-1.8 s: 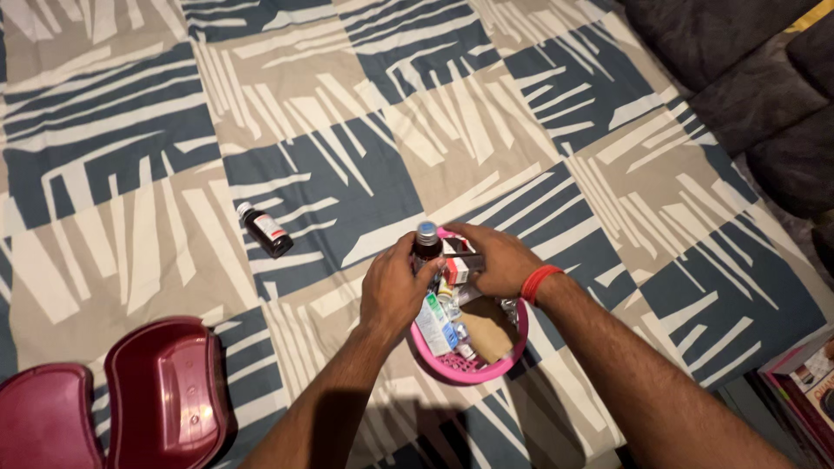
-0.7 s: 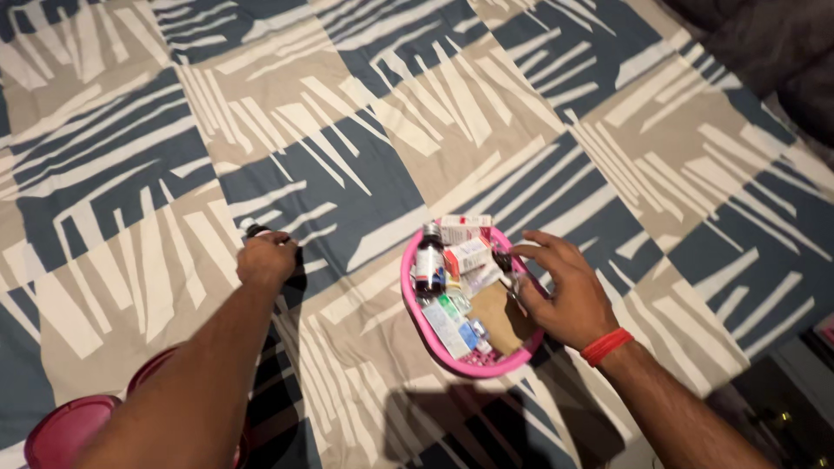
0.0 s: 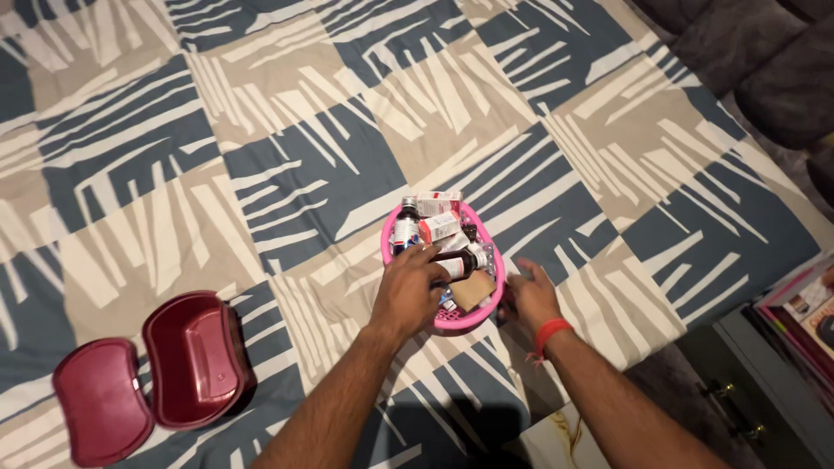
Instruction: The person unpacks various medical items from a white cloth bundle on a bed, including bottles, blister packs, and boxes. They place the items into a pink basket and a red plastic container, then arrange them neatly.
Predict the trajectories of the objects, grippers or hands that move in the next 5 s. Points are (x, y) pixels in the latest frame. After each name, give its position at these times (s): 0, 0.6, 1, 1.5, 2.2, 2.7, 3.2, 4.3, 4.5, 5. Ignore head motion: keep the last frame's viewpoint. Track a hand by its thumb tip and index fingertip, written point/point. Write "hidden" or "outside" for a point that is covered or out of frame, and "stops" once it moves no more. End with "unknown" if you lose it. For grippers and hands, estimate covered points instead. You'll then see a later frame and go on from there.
pink plastic basket: (443, 264) (512, 212) (531, 210) (499, 274) stops
dark red plastic container: (197, 360) (197, 360) (197, 360) (190, 323) (156, 328) (136, 323) outside outside outside outside
dark bottle with white and red cap: (457, 264) (515, 240) stops
left hand: (437, 287)/(445, 277) (420, 341)/(401, 321) (245, 410)/(256, 419) (206, 388)/(184, 373) (54, 362)/(110, 297) outside/(35, 255) outside outside outside outside
right hand: (512, 274)/(514, 261) (551, 258)/(540, 248) (568, 246)/(556, 242) (452, 321)/(453, 307) (234, 328)/(211, 271) (152, 193)/(171, 219) (152, 342)/(163, 322) (154, 348)/(49, 288) outside/(45, 453) (312, 433)/(255, 420)

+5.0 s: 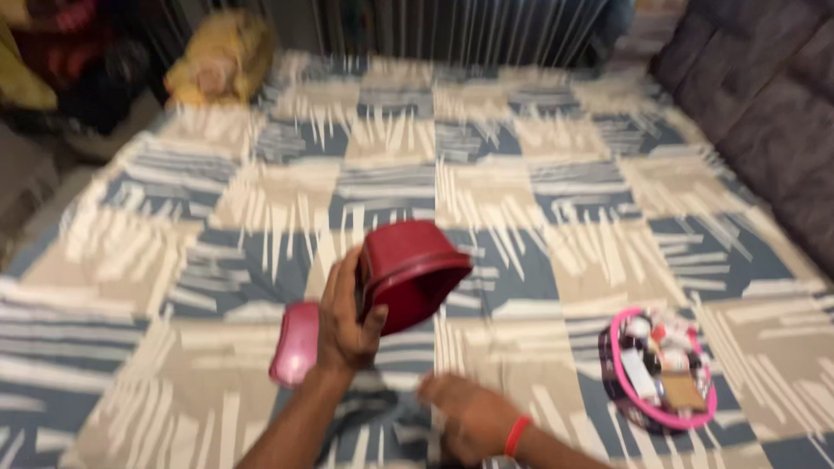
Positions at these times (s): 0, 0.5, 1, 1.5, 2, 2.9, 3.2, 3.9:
dark red plastic container: (412, 274) (386, 336) (353, 361) (367, 360) (367, 366) (406, 341) stops
left hand: (388, 306)/(357, 242) (378, 362)/(323, 320) (340, 383)/(300, 353) (356, 389)/(309, 351) (342, 383)/(316, 361) (386, 338)/(384, 329) (352, 392)/(347, 331) (351, 406)/(354, 335)
right hand: (450, 431)/(421, 394) (512, 381)/(495, 341) (477, 335)/(490, 296) (384, 444)/(361, 410) (441, 398)/(439, 364) (452, 460)/(470, 400) (452, 437)/(469, 401) (451, 397)/(461, 346)

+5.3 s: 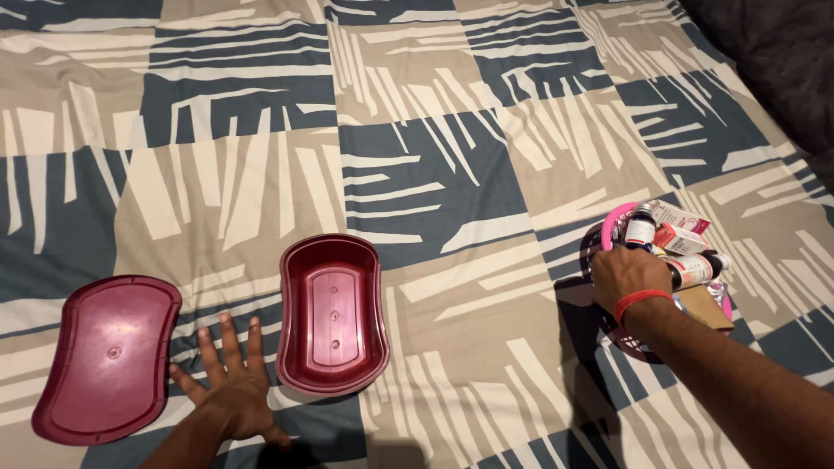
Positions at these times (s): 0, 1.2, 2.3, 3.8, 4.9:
pink plastic basket: (667, 276) (526, 307) stops
dark bottle with white and red cap: (692, 270) (537, 295) hidden (292, 268) (299, 264)
dark bottle with silver and blue cap: (640, 231) (640, 231) (640, 231) (640, 231) (500, 247)
left hand: (294, 443)/(250, 320) (293, 444)/(246, 325) (280, 452)/(235, 323) stops
right hand: (608, 275)/(613, 280) (568, 306)/(532, 269) (299, 272)/(301, 259) (295, 283)/(279, 240) (484, 251)/(498, 217)

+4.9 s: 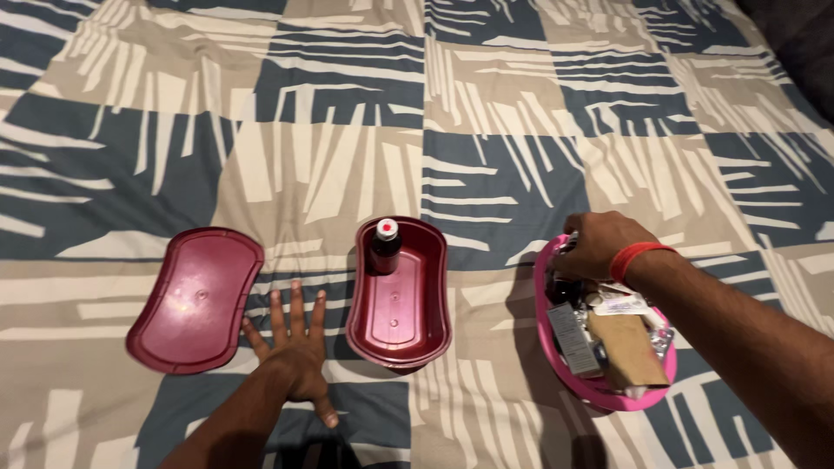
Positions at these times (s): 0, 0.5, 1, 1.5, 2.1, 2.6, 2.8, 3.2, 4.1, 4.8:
dark bottle with silver and blue cap: (568, 271) (566, 269) (450, 224) (414, 244) (416, 257) (424, 251) stops
small white and orange-red box: (617, 278) (617, 278) (617, 278) (617, 278) (617, 278) (617, 278) (614, 276) (609, 274) (387, 293) (385, 283)
right hand: (559, 268)/(575, 239) (555, 278)/(568, 238) (442, 255)/(451, 212) (410, 265)/(412, 225) (412, 266)/(410, 232) (440, 251)/(446, 213) (564, 267)/(579, 238) (608, 292)/(620, 261) (405, 300)/(401, 286) (393, 294)/(395, 279)

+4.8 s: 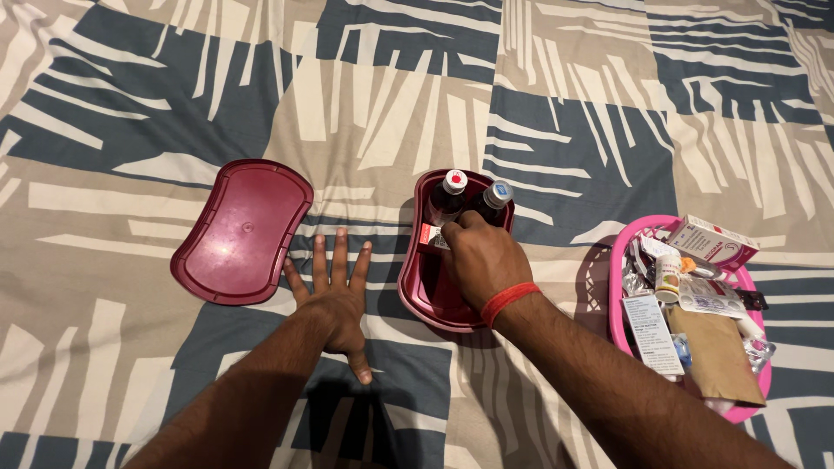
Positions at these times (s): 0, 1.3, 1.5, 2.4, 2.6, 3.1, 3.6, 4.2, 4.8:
white and pink medicine box: (713, 244) (713, 244) (713, 244) (701, 241) (701, 232) (687, 191) (460, 268) (434, 268) (427, 258)
right hand: (445, 251)/(448, 237) (480, 222)/(478, 180) (484, 225)/(482, 174) (691, 260)/(691, 216) (693, 251)/(689, 212) (669, 229)/(683, 168) (461, 296)/(445, 240) (442, 285)/(431, 251) (440, 267)/(440, 266)

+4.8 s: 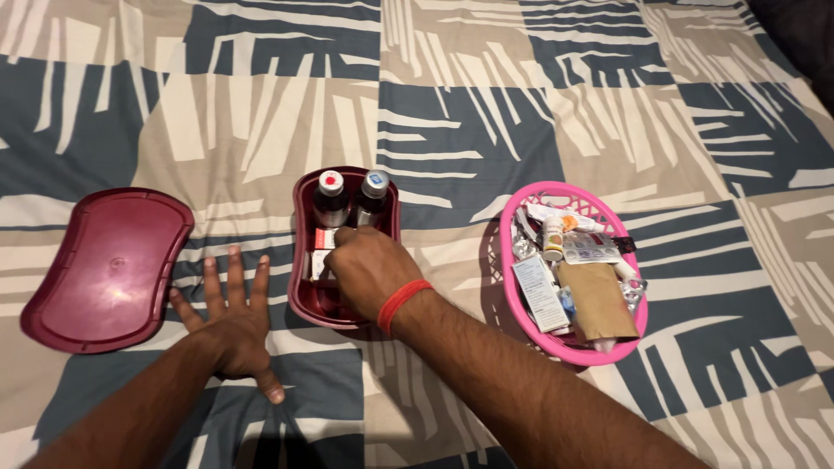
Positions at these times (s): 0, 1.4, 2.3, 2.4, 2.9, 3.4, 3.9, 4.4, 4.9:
white and pink medicine box: (328, 266) (347, 274) stops
small white bottle with yellow band: (553, 238) hidden (554, 218) (554, 223) (565, 206) (387, 217) (373, 239) (369, 257) (370, 256)
right hand: (343, 273)/(344, 272) (527, 237)/(536, 219) (543, 243)/(550, 215) (536, 243)/(554, 227) (547, 215)/(571, 205) (392, 228)/(402, 190) (386, 237)/(385, 219) (382, 238)/(382, 235) (377, 233)/(386, 234)

